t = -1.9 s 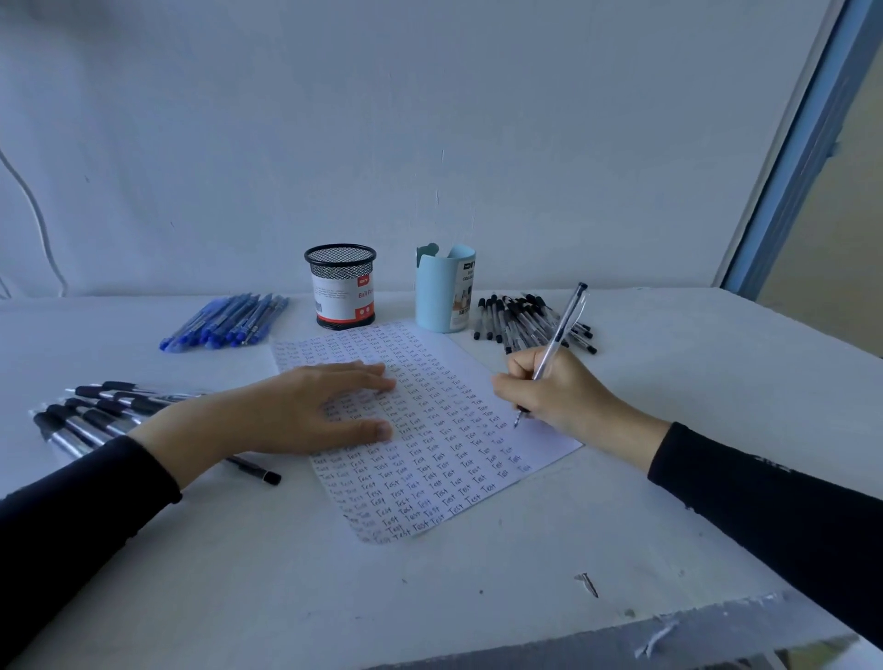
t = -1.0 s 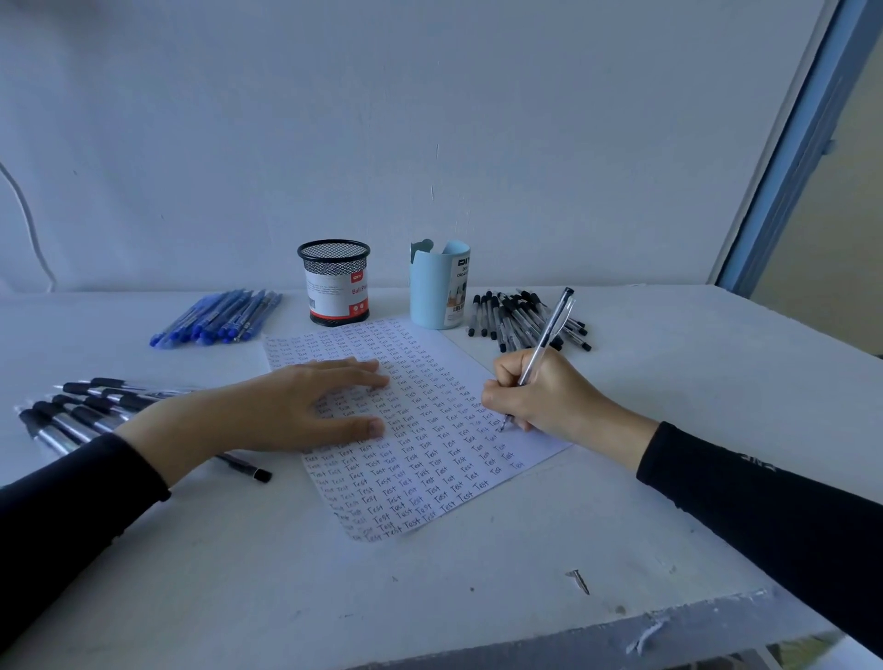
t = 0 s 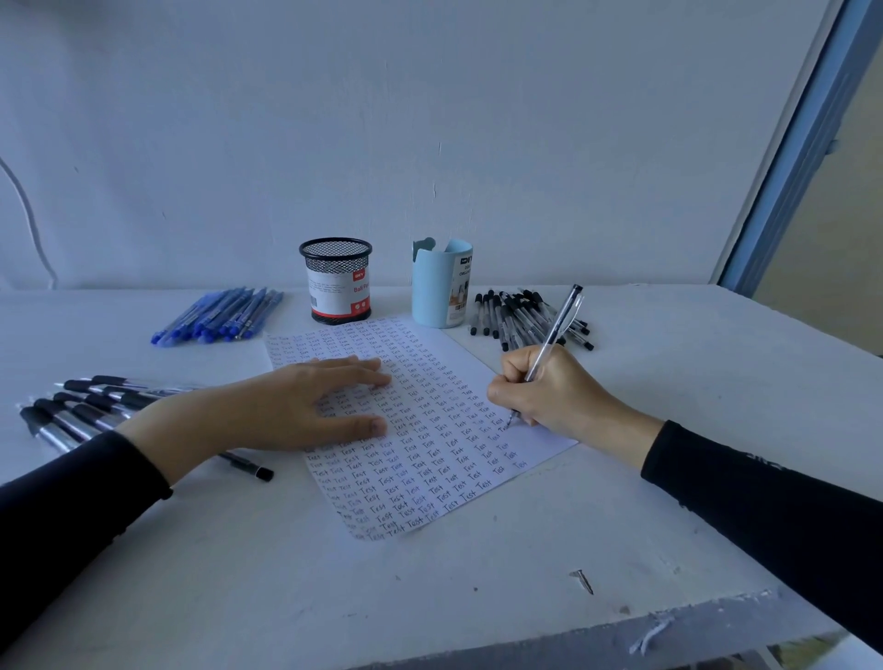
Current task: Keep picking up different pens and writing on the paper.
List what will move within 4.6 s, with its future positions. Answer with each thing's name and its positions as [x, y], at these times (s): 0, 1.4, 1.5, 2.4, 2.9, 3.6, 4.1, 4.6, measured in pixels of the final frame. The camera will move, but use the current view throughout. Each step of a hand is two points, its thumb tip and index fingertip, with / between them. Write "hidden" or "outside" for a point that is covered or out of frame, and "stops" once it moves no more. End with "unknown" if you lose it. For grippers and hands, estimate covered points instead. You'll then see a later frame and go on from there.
clear pen with black grip: [544, 355] [541, 317] hidden hidden hidden hidden hidden hidden
clear pen with black grip: hidden hidden hidden hidden hidden [311, 350] [376, 389] [523, 333]
left hand: [382, 430]/[401, 380] [381, 428]/[400, 378] [381, 429]/[401, 378] [260, 411]/[259, 406] [275, 382]/[271, 387] [381, 362]/[378, 362] [342, 352]/[360, 342] [387, 402]/[395, 369]
right hand: [495, 390]/[536, 395] [572, 319]/[527, 306] [569, 314]/[526, 298] [453, 369]/[439, 373] [455, 369]/[437, 376] [455, 370]/[438, 376] [378, 411]/[386, 388] [515, 265]/[482, 280]

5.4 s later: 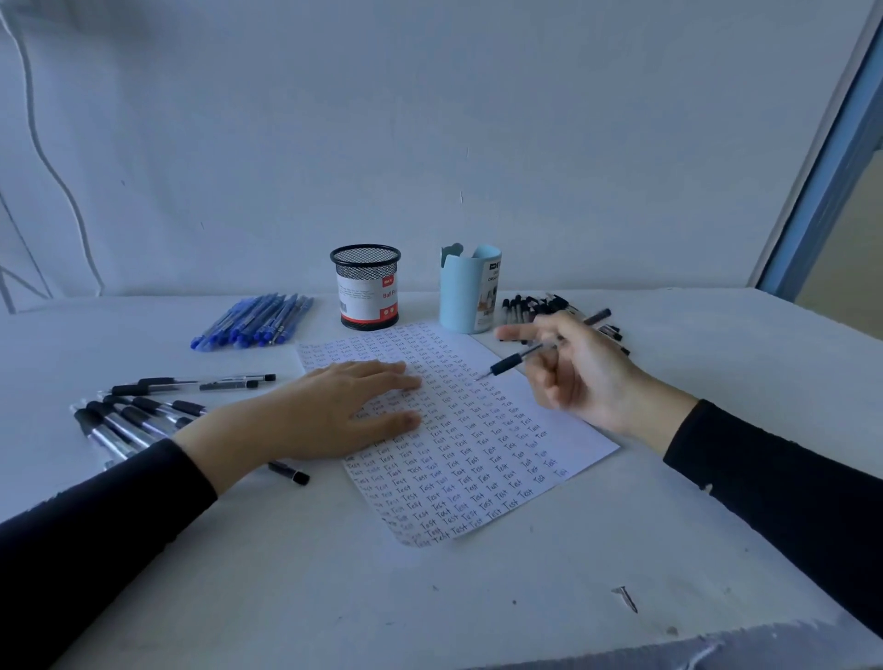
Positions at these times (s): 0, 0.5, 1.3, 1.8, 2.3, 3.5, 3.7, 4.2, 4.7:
clear pen with black grip: [544, 345] [598, 363] [584, 364] [588, 360] [588, 357] [583, 335] [579, 286] [565, 319] hidden
left hand: [419, 420]/[425, 380] [416, 418]/[427, 379] [417, 418]/[427, 380] [417, 415]/[427, 378] [415, 415]/[424, 383] [413, 413]/[424, 383] [414, 414]/[425, 383] [413, 414]/[428, 378] [277, 369]/[279, 349]
right hand: [536, 320]/[493, 338] [513, 385]/[522, 388] [525, 405]/[568, 411] [523, 401]/[567, 415] [525, 403]/[569, 416] [579, 302]/[554, 318] [579, 275]/[577, 283] [561, 330]/[534, 309] [502, 374]/[485, 377]

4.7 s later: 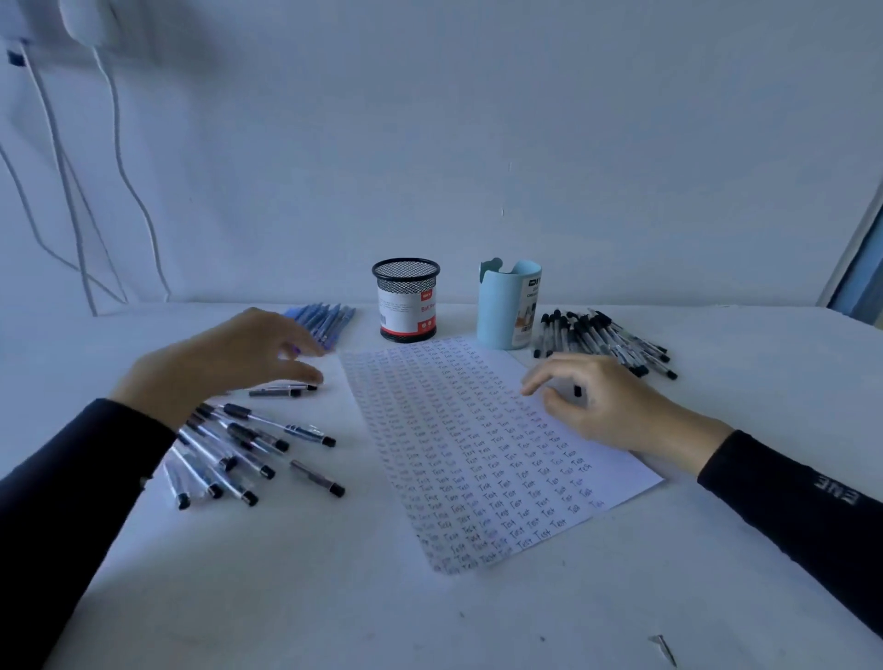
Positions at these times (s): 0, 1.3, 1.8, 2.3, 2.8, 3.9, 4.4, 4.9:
clear pen with black grip: [280, 385] [486, 383] [635, 377] [595, 381] [620, 402] [639, 389] stops
left hand: [318, 380]/[321, 360] [456, 409]/[452, 372] [472, 453]/[474, 404] [469, 455]/[475, 405] [462, 437]/[467, 400] stops
right hand: [538, 395]/[520, 398] [527, 352]/[522, 355] [624, 306]/[586, 317] [580, 361]/[544, 375] [539, 400]/[533, 408] [558, 431]/[601, 440] [557, 431]/[598, 445] [564, 430]/[601, 442]

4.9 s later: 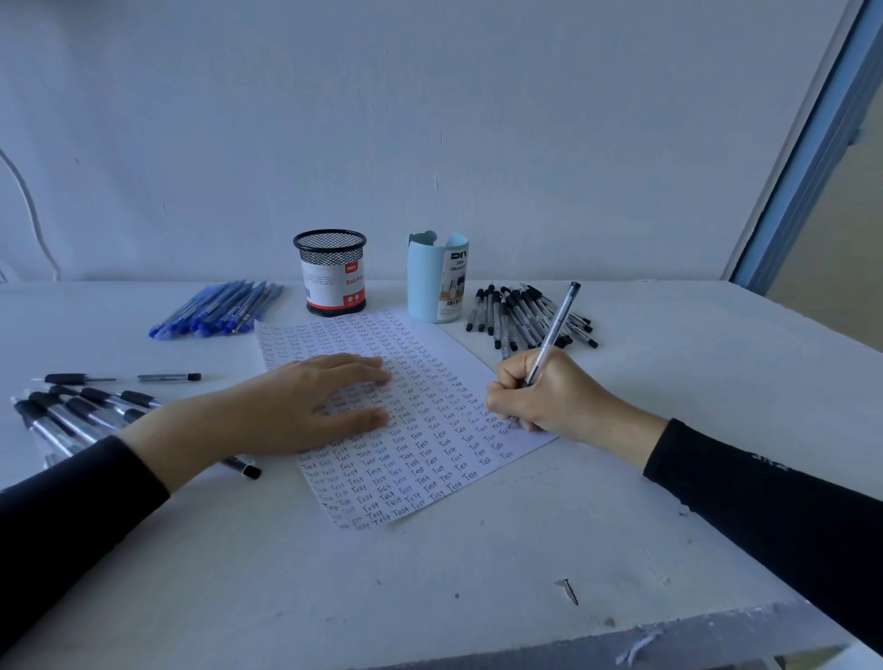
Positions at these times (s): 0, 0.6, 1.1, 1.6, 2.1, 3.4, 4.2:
clear pen with black grip: [546, 348] [533, 349] [535, 280] [520, 314] hidden hidden hidden
clear pen with black grip: [117, 378] [117, 378] [117, 378] [117, 378] [117, 378] [307, 374] [529, 322]
left hand: [384, 416]/[396, 378] [384, 418]/[396, 378] [384, 417]/[397, 376] [384, 417]/[396, 374] [362, 383]/[376, 349] [345, 389]/[351, 348] [356, 413]/[374, 362]
right hand: [491, 399]/[524, 408] [489, 331]/[503, 369] [533, 248]/[498, 254] [539, 311]/[496, 313] [474, 348]/[430, 345] [362, 394]/[368, 359] [531, 247]/[496, 254]

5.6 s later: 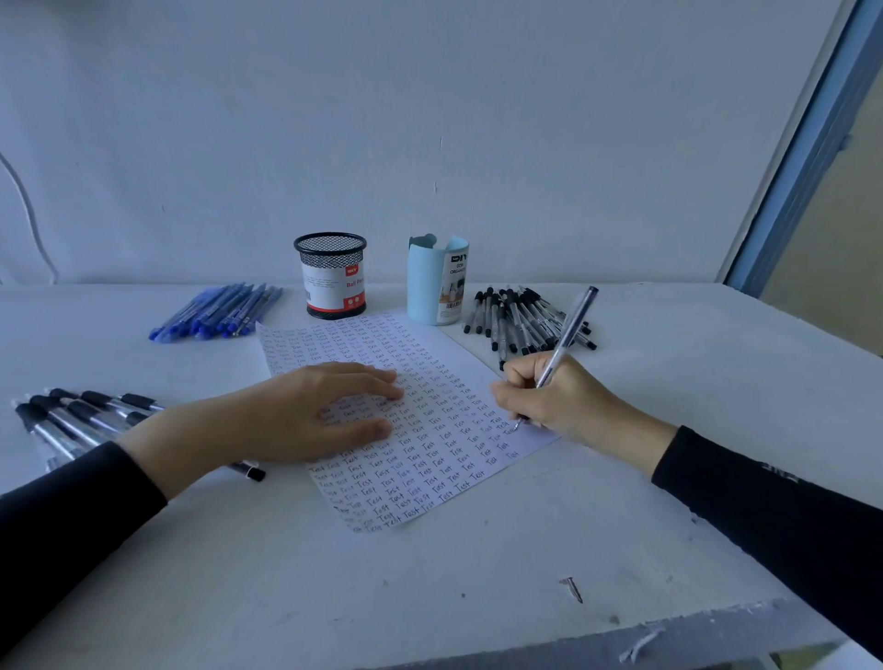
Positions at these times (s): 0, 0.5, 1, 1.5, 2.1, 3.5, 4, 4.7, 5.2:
clear pen with black grip: hidden hidden hidden hidden hidden [169, 419] [169, 419] [316, 392] [506, 307]
left hand: [389, 430]/[410, 397] [389, 429]/[410, 396] [389, 430]/[410, 397] [388, 430]/[411, 395] [388, 432]/[411, 397] [362, 398]/[383, 362] [235, 442]/[242, 425] [364, 372]/[373, 350] [372, 384]/[377, 375]
right hand: [487, 390]/[534, 402] [495, 402]/[539, 405] [499, 406]/[540, 405] [501, 402]/[540, 404] [515, 317]/[503, 351] [449, 360]/[445, 360] [436, 385]/[428, 379] [386, 394]/[385, 375] [511, 249]/[482, 249]

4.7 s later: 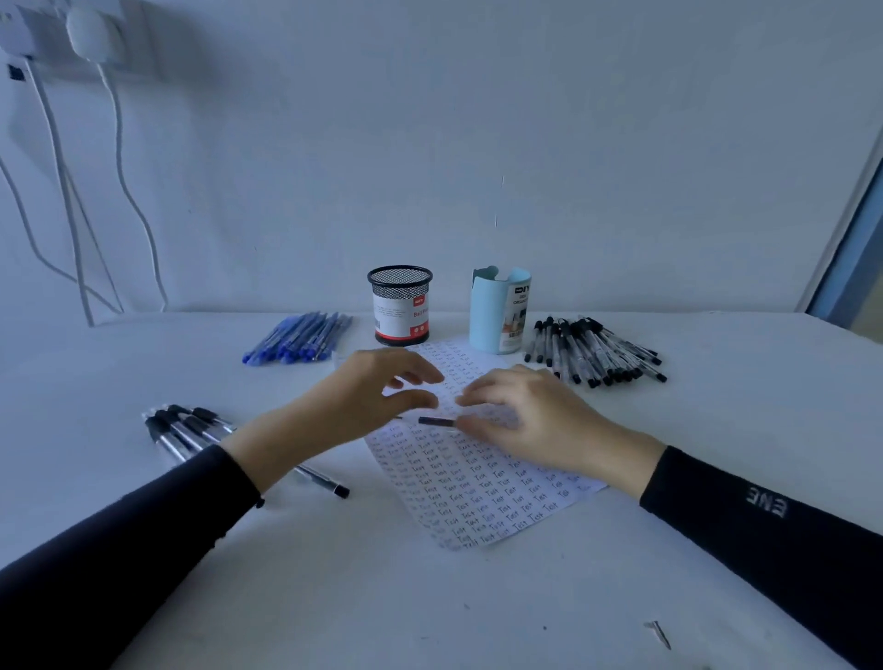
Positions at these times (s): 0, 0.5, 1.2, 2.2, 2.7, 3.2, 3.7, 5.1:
clear pen with black grip: [400, 417] [579, 340] [594, 360] [626, 401] [626, 403] [627, 400] [628, 399] [592, 341]
left hand: [436, 399]/[444, 378] [446, 411]/[446, 402] [459, 450]/[466, 415] stops
right hand: [458, 421]/[454, 402] [580, 283]/[550, 283] [583, 332]/[532, 344] [562, 433]/[606, 437] [558, 434]/[605, 442] [563, 435]/[611, 438] [563, 433]/[614, 435] [574, 306]/[546, 300]

